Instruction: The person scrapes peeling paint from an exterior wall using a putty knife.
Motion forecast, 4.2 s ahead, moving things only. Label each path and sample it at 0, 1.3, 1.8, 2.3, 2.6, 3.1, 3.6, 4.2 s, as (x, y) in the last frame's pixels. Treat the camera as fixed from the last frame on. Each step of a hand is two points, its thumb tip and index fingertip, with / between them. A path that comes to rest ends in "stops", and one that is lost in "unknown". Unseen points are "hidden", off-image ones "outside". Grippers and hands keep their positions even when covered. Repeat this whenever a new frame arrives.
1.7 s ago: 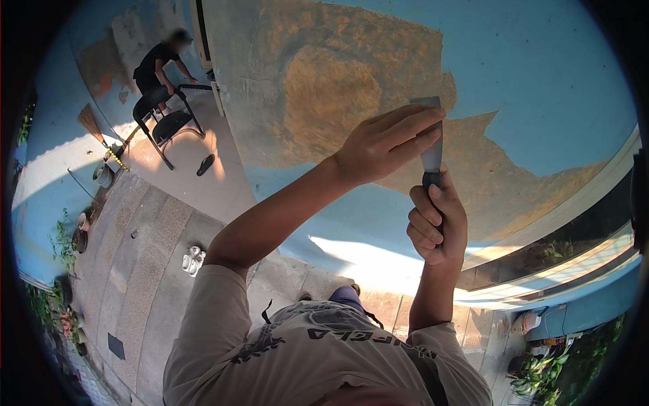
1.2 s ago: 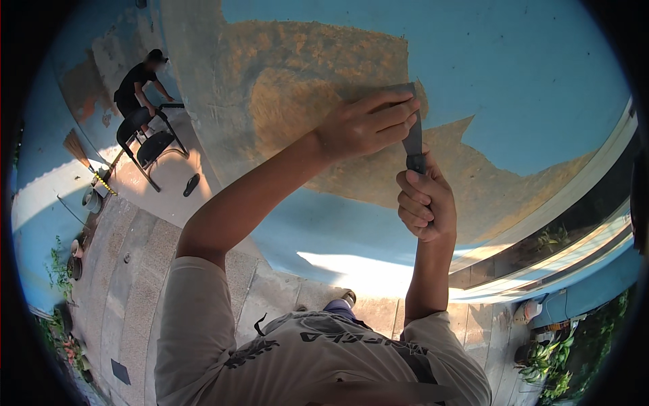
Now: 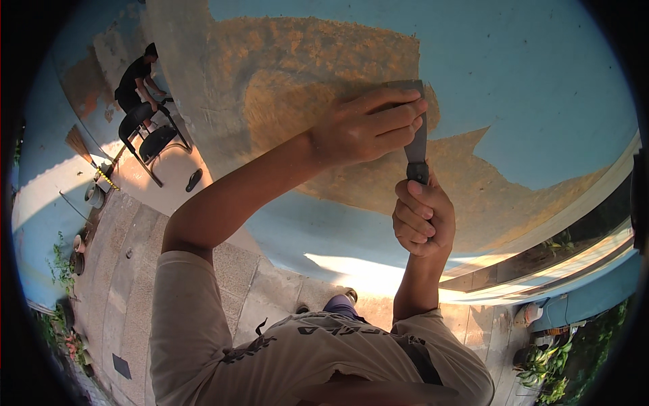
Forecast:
putty knife with black handle: (417, 156) (421, 149) (416, 149) (420, 160) (426, 168) (421, 169) (422, 160) (434, 159)
left hand: (406, 125)/(410, 125) (410, 114)/(412, 115) (408, 114)/(411, 115) (415, 124)/(417, 125) (419, 133)/(421, 135) (410, 136)/(417, 134) (410, 126)/(413, 127) (423, 124)/(426, 124)
right hand: (415, 184)/(415, 143) (419, 176)/(420, 142) (417, 176)/(416, 146) (439, 207)/(423, 162) (439, 220)/(437, 171) (436, 204)/(422, 163) (429, 182)/(421, 147) (441, 186)/(434, 148)

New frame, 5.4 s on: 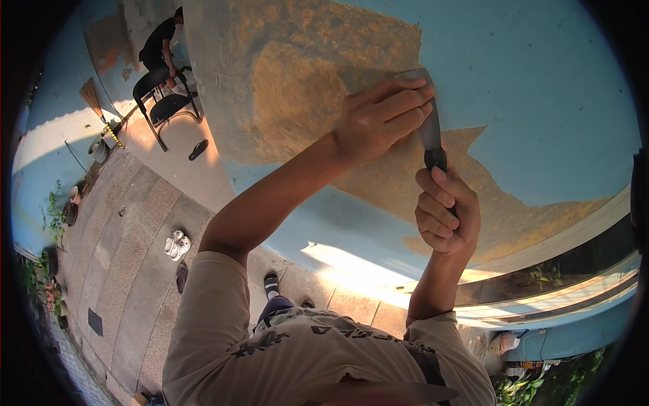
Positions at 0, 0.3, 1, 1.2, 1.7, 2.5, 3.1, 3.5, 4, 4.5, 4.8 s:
putty knife with black handle: (433, 145) (429, 149) (436, 151) (433, 147) (434, 152) (432, 150) (427, 128) (419, 157) (464, 163) (400, 216) (369, 289)
left hand: (422, 109)/(422, 110) (419, 111)/(420, 113) (425, 114)/(429, 113) (421, 109)/(423, 110) (419, 113)/(423, 116) (414, 107)/(420, 107) (410, 92)/(419, 90) (405, 123)/(417, 122) (358, 196)/(369, 196) (312, 244)/(320, 243) (279, 273)/(286, 272)
right hand: (437, 172)/(432, 133) (432, 176)/(429, 138) (442, 174)/(437, 137) (442, 168)/(437, 158) (438, 170)/(434, 133) (437, 167)/(435, 131) (434, 156)/(431, 120) (422, 180)/(422, 150) (446, 206)/(470, 161) (387, 240)/(403, 218) (350, 306)/(374, 287)

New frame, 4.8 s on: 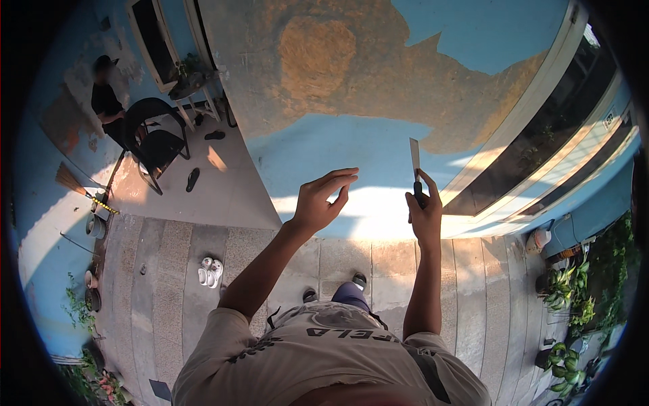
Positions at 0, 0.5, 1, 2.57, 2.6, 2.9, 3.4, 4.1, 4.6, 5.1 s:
putty knife with black handle: (417, 175) (444, 210) (480, 235) (484, 219) (485, 218) (484, 213) (441, 151) (434, 93) (435, 79) (431, 69)
left hand: (348, 186)/(354, 178) (374, 222)/(382, 213) (428, 249)/(438, 237) (431, 214)/(439, 207) (433, 214)/(441, 207) (452, 200)/(459, 196) (435, 143)/(446, 144) (432, 73)/(455, 94) (423, 61)/(446, 85) (415, 53)/(441, 70)
right hand: (410, 196)/(419, 172) (438, 232)/(442, 202) (477, 250)/(478, 228) (478, 232)/(480, 214) (479, 232)/(481, 213) (480, 224)/(482, 206) (438, 161)/(438, 146) (436, 105)/(431, 94) (439, 102)/(436, 99) (439, 92)/(434, 88)

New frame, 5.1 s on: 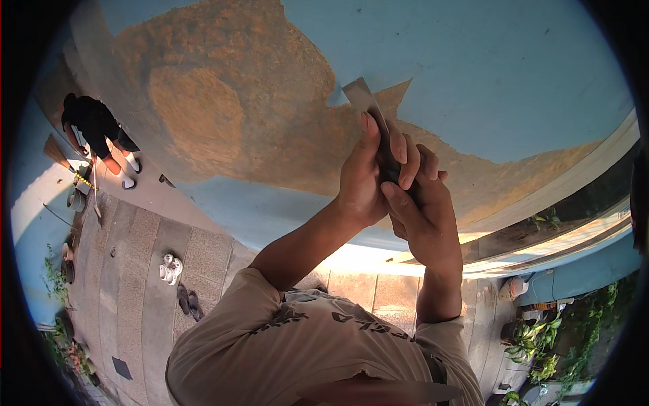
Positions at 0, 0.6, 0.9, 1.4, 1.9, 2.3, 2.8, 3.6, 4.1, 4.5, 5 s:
putty knife with black handle: (383, 145) (398, 173) (393, 170) (391, 156) (390, 142) (373, 173) (350, 194) (323, 180) (324, 178) (328, 183) (330, 169)
left hand: (358, 112)/(397, 158) (366, 126)/(409, 168) (358, 120)/(406, 163) (361, 115)/(406, 161) (349, 99)/(405, 146) (338, 133)/(386, 181) (329, 148)/(369, 179) (315, 121)/(348, 166) (321, 118)/(349, 164) (328, 119)/(349, 165) (330, 108)/(347, 152)
right hand: (387, 189)/(383, 177) (406, 215)/(393, 188) (403, 208)/(390, 189) (397, 207)/(387, 186) (403, 193)/(396, 182) (385, 219)/(377, 216) (356, 227)/(353, 210) (311, 212)/(318, 210) (311, 206)/(320, 205) (317, 205)/(327, 203) (316, 196)/(331, 184)

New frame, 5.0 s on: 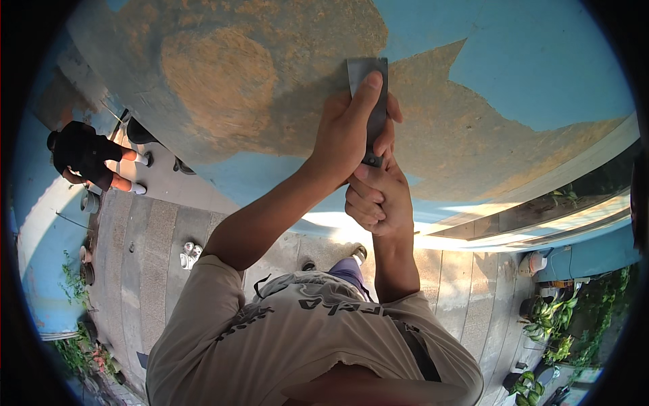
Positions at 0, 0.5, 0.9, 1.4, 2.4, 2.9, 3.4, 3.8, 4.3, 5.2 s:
putty knife with black handle: (374, 137) (368, 131) (370, 143) (376, 142) (389, 130) (398, 150) (400, 152) (396, 140) (390, 137) (380, 125)
left hand: (374, 72)/(391, 119) (367, 71)/(389, 120) (372, 79)/(391, 128) (377, 80)/(396, 130) (385, 66)/(408, 114) (384, 84)/(411, 124) (391, 82)/(416, 120) (385, 72)/(411, 113) (380, 65)/(403, 108) (380, 66)/(397, 111)
right hand: (360, 167)/(375, 154) (357, 164)/(370, 146) (361, 174)/(370, 152) (366, 174)/(378, 147) (382, 161)/(391, 138) (391, 174)/(406, 167) (394, 168)/(410, 158) (390, 165)/(405, 155) (383, 161)/(393, 143) (372, 164)/(387, 164)

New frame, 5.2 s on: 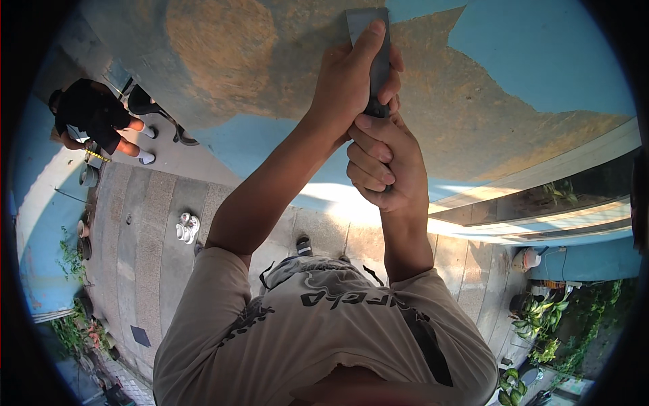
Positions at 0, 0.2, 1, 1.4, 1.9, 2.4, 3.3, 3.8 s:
putty knife with black handle: (378, 88) (377, 91) (382, 90) (380, 204) (401, 237) (481, 142) (432, 84) (427, 53)
left hand: (380, 32)/(397, 78) (382, 34)/(396, 79) (387, 34)/(409, 77) (346, 204)/(356, 196) (359, 236)/(368, 235) (324, 179)/(335, 184) (327, 167)/(337, 174) (331, 165)/(341, 173)
right hand: (368, 126)/(383, 128) (363, 119)/(377, 94) (372, 119)/(378, 119) (367, 219)/(375, 195) (389, 247)/(396, 233) (479, 159)/(485, 150) (429, 119)/(438, 105) (416, 104)/(433, 64)

